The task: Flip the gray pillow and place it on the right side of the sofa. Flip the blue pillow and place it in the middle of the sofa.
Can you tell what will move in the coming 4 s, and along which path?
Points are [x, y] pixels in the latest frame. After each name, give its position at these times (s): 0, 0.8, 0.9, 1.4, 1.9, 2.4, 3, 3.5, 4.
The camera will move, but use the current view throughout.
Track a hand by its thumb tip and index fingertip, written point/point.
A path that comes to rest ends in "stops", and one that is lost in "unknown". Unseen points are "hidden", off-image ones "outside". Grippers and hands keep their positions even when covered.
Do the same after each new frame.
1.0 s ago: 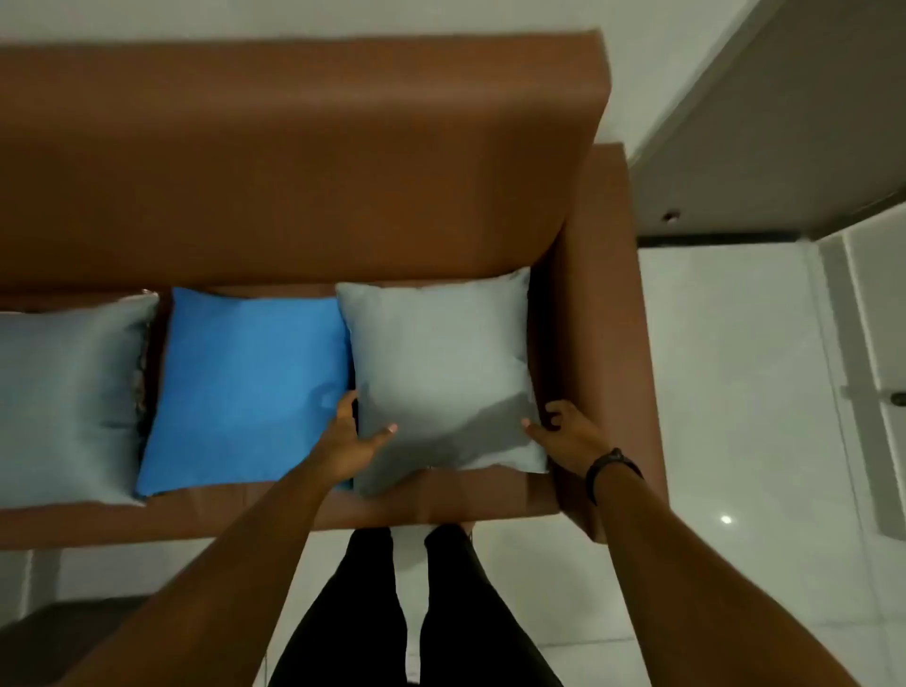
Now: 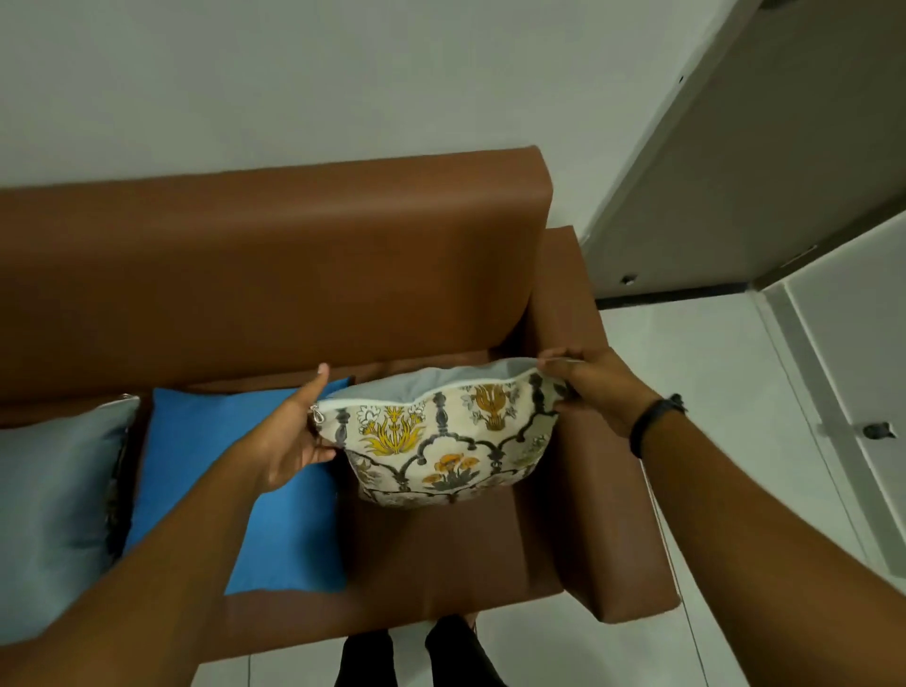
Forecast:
gray pillow with floral side: [443, 431] [426, 345] stops
blue pillow with fan-patterned side: [241, 489] [241, 489] [241, 489] [243, 483] [212, 514] [224, 433] [247, 359] [286, 356] [286, 356]
gray pillow with floral side: [42, 517] [42, 517] [42, 517] [42, 517] [42, 517] [42, 517] [42, 517] [42, 517] [62, 510]
left hand: [328, 366]/[357, 410] [392, 392]/[385, 323] [357, 389]/[322, 315] [211, 465]/[183, 438] [100, 518]/[110, 488] [27, 373]/[75, 420] [186, 432]/[170, 374] [166, 449]/[149, 393] outside
right hand: [538, 364]/[537, 362] [475, 391]/[477, 323] [498, 381]/[528, 310] [347, 489]/[370, 470] [249, 516]/[297, 496] [219, 370]/[280, 371] [202, 432]/[186, 378] [230, 437]/[231, 371] outside/[79, 551]

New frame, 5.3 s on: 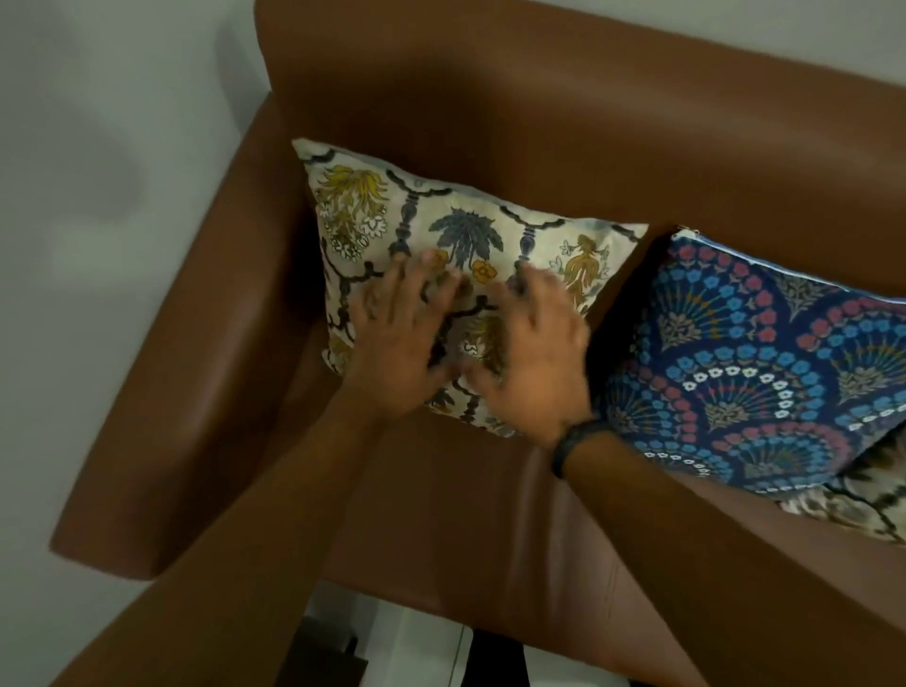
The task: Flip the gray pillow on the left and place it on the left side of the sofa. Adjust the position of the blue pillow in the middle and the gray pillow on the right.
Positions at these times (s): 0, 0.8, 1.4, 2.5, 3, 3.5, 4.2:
gray pillow with floral side: [866, 496] [866, 496] [866, 496] [866, 496] [866, 496] [866, 496] outside
blue pillow with fan-patterned side: [757, 375] [757, 375] [757, 375] [737, 370] [748, 326] [765, 338] [887, 382]
gray pillow with floral side: [460, 290] [471, 278] [331, 256] [375, 289] [375, 289] [375, 289] hidden
left hand: [468, 355]/[444, 270] [414, 350]/[352, 233] [379, 353]/[254, 338] [709, 417]/[671, 300] [689, 413]/[598, 337] [714, 429]/[622, 373] outside
right hand: [465, 356]/[498, 283] [478, 356]/[565, 273] [406, 240]/[301, 138] [810, 400]/[895, 382] [842, 354]/outside [878, 385]/outside outside

